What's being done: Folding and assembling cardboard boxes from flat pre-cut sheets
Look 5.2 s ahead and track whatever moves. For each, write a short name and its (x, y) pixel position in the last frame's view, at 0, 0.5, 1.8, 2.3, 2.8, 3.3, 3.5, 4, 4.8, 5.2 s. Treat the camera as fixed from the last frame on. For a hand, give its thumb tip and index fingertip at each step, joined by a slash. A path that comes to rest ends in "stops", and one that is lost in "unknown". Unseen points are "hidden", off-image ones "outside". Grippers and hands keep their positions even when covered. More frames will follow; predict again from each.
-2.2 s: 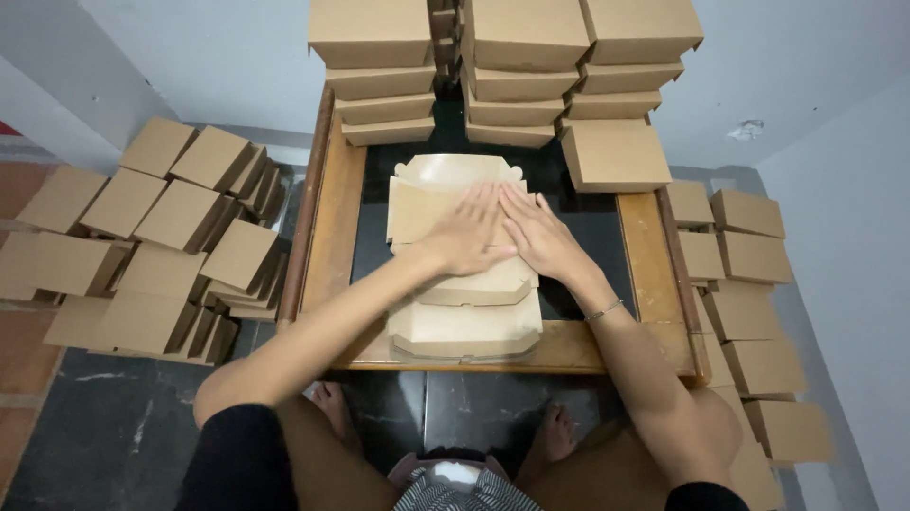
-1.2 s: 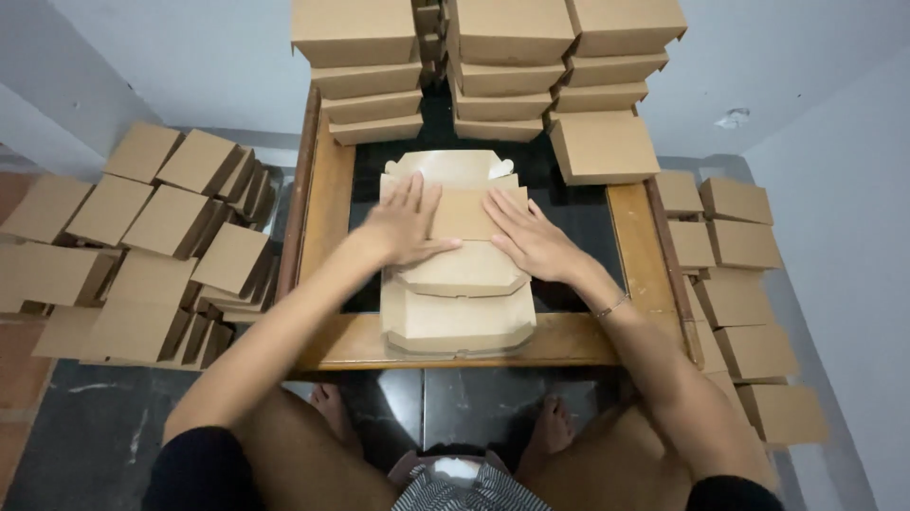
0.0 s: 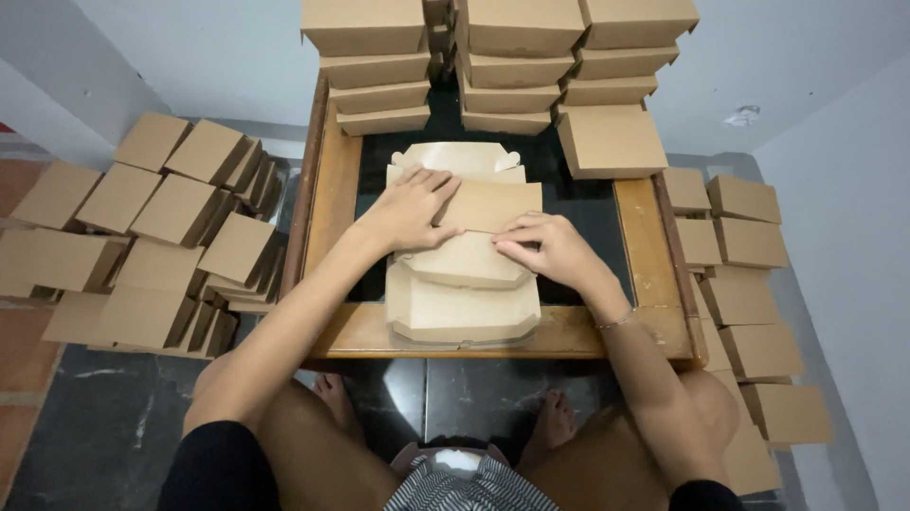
left hand: (461, 234)/(459, 180) (463, 189)/(466, 171) (483, 254)/(469, 217) (439, 211)/(436, 188) (439, 177)/(436, 168) (433, 180)/(430, 177) (439, 201)/(440, 195) (490, 266)/(509, 235) (492, 270)/(509, 238) (490, 269)/(498, 246)
right hand: (496, 247)/(492, 246) (475, 283)/(482, 244) (519, 196)/(513, 184) (486, 209)/(492, 194) (492, 179)/(493, 174) (484, 187)/(490, 174) (484, 193)/(491, 179) (490, 190)/(495, 181) (488, 190)/(507, 185) (412, 192)/(429, 172)

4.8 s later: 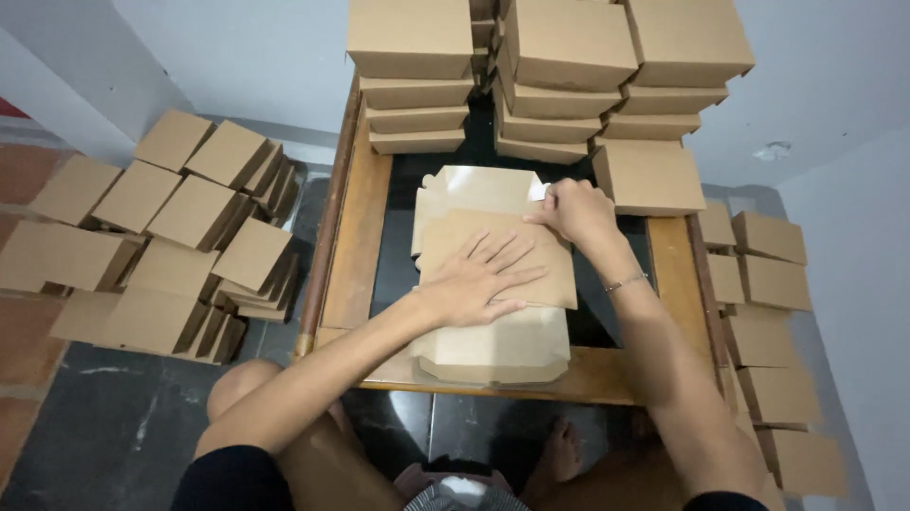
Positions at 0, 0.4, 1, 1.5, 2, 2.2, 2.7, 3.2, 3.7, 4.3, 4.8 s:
pre-cut brown cardboard box sheet: (498, 260) (494, 260) (494, 257) (498, 259) (498, 259) (499, 238) (505, 188) (515, 196) (523, 207) (529, 240) (523, 247)
left hand: (525, 306)/(543, 273) (523, 305)/(530, 279) (527, 307)/(541, 274) (527, 302)/(539, 265) (485, 254)/(486, 208) (472, 213)/(470, 197) (453, 188)/(449, 185) (462, 195)/(455, 192) (465, 205)/(459, 201) (470, 215)/(476, 207) (464, 212)/(470, 206)
right hand: (521, 219)/(541, 216) (443, 217)/(461, 197) (487, 213)/(513, 201) (525, 220)/(554, 217) (545, 215)/(568, 233) (582, 199)/(581, 215) (551, 212)/(541, 225) (550, 206)/(540, 203) (549, 226)/(551, 213) (560, 230)/(553, 213) (546, 233)/(555, 219)

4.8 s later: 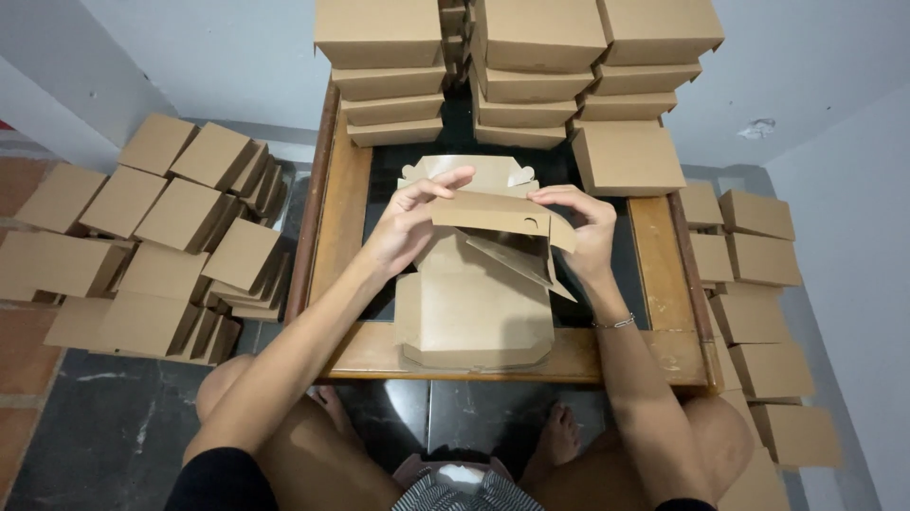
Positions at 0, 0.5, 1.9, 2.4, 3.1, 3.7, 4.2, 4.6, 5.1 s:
pre-cut brown cardboard box sheet: (505, 234) (488, 274) (476, 273) stops
left hand: (446, 202)/(450, 195) (404, 153)/(445, 163) (500, 276)/(499, 219) (501, 276)/(495, 225) (531, 263)/(514, 201) (476, 258)/(458, 196) (481, 259)/(456, 195) (513, 268)/(509, 203) (454, 225)/(445, 189)
right hand: (526, 219)/(535, 205) (505, 187)/(515, 166) (501, 209)/(510, 201) (439, 199)/(459, 177) (524, 202)/(548, 209) (509, 226)/(499, 217) (506, 256)/(519, 208) (511, 254)/(527, 209) (534, 243)/(542, 204)

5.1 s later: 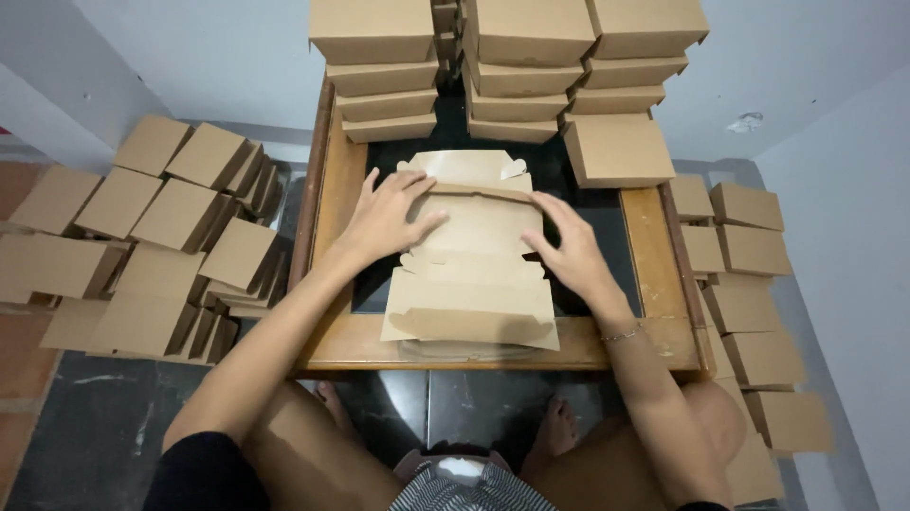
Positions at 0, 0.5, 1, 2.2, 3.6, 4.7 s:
pre-cut brown cardboard box sheet: (471, 261) (469, 223) (513, 200) (534, 241) (531, 242) (514, 242)
left hand: (444, 215)/(436, 180) (388, 139)/(393, 144) (407, 182)/(401, 193) (442, 276)/(444, 271) (435, 279)/(427, 241) (417, 243)/(421, 227)
right hand: (524, 231)/(531, 192) (557, 256)/(560, 225) (648, 184)/(643, 185) (487, 289)/(467, 285) (477, 306)/(460, 294) (477, 312)/(466, 283)

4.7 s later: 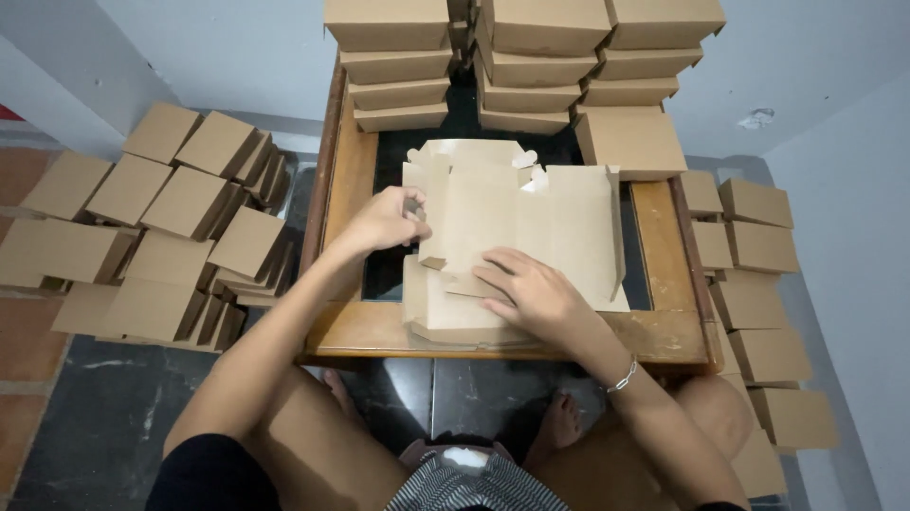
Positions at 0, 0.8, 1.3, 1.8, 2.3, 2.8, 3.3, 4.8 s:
pre-cut brown cardboard box sheet: (523, 233) (508, 229) (511, 224) (509, 226) (510, 225) (512, 225) (515, 224) (481, 221)
left hand: (426, 233)/(430, 218) (417, 229)/(411, 209) (438, 257)/(435, 258) (444, 247)/(439, 248) (452, 262)/(439, 242) (450, 270)/(431, 218) (472, 268)/(473, 237) (477, 280)/(474, 255)
right hand: (485, 302)/(475, 273) (475, 280)/(477, 277) (485, 263)/(488, 256) (458, 273)/(478, 240) (503, 270)/(522, 236) (506, 272)/(520, 237) (500, 271)/(511, 246) (473, 264)/(493, 240)

